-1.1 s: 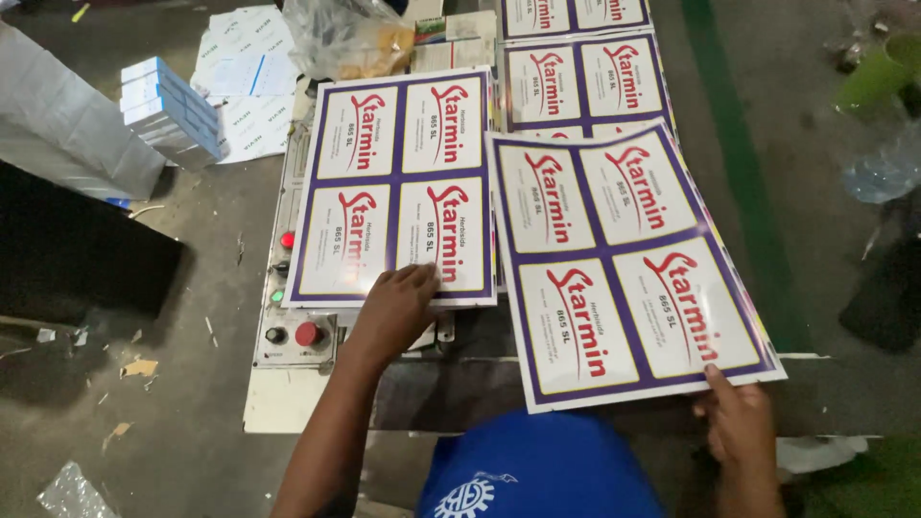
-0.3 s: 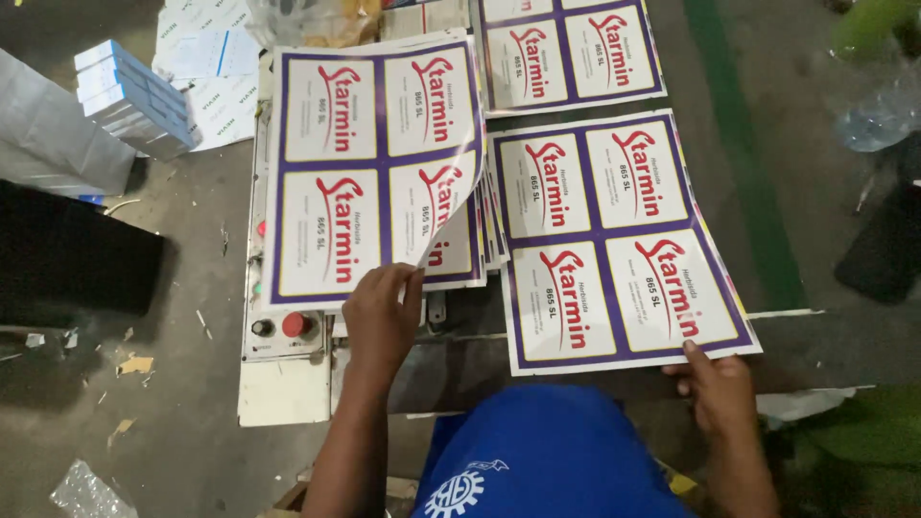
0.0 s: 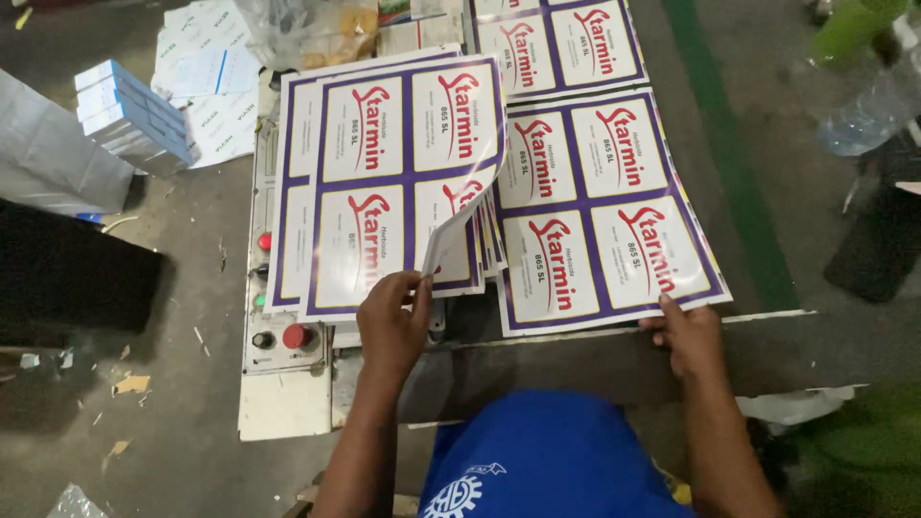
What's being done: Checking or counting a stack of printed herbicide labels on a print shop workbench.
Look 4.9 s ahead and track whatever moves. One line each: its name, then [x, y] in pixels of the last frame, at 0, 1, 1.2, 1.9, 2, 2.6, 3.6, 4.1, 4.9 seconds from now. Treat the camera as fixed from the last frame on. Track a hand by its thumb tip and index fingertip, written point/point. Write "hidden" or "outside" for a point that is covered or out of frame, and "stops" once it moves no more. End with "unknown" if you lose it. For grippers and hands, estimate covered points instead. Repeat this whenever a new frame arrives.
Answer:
purple Starmin label sheet: [593, 206] [532, 60] [532, 60] [532, 60] [532, 60] [532, 60] [532, 60] hidden hidden
purple Starmin label sheet: [406, 180] [545, 219] [596, 237] [601, 240] [596, 230] [532, 44] stops
purple Starmin label sheet: [298, 187] [352, 170] [361, 172] [368, 179] [376, 182] [400, 202] [622, 236] [596, 233] [538, 64]
purple Starmin label sheet: hidden hidden hidden [444, 265] [444, 265] [444, 265] [395, 177] [379, 179] [466, 208]
left hand: [427, 281]/[420, 281] [441, 293]/[427, 260] [423, 298]/[415, 270] [395, 253]/[376, 263] [386, 247]/[377, 255] [491, 315]/[493, 295] [428, 303]/[419, 286] [368, 252]/[361, 246] [532, 331]/[531, 317]
right hand: [662, 297]/[660, 293] [664, 307]/[659, 301] [704, 328]/[699, 319] [689, 343]/[685, 336] [680, 330]/[676, 325] [606, 317]/[601, 297] [729, 344]/[723, 338] [687, 347]/[682, 340] [559, 310]/[549, 306]

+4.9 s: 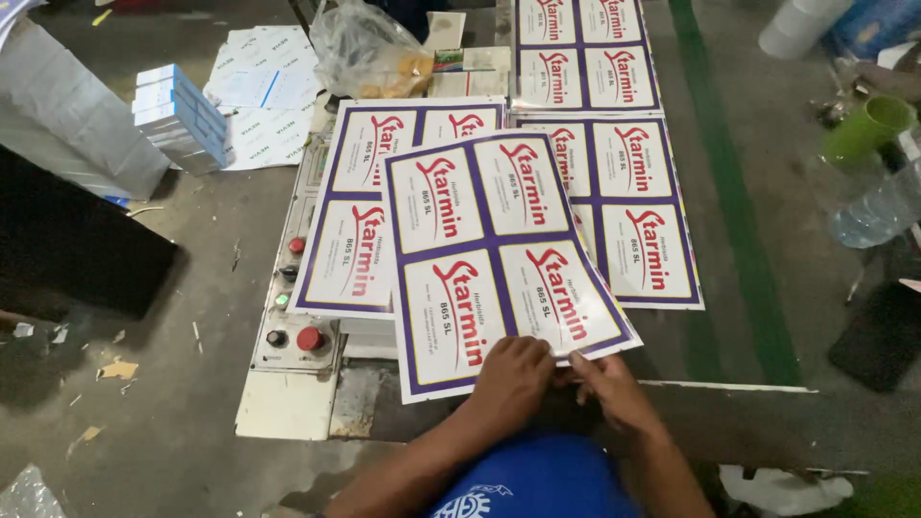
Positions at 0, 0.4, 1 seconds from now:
purple Starmin label sheet: [497, 252] [583, 280] [634, 310]
purple Starmin label sheet: [371, 199] [399, 211] [406, 203]
left hand: [545, 378]/[546, 363] [477, 325]/[473, 308] [422, 280]/[413, 283]
right hand: [571, 362]/[561, 357] [669, 377]/[670, 372] [712, 424]/[710, 415]

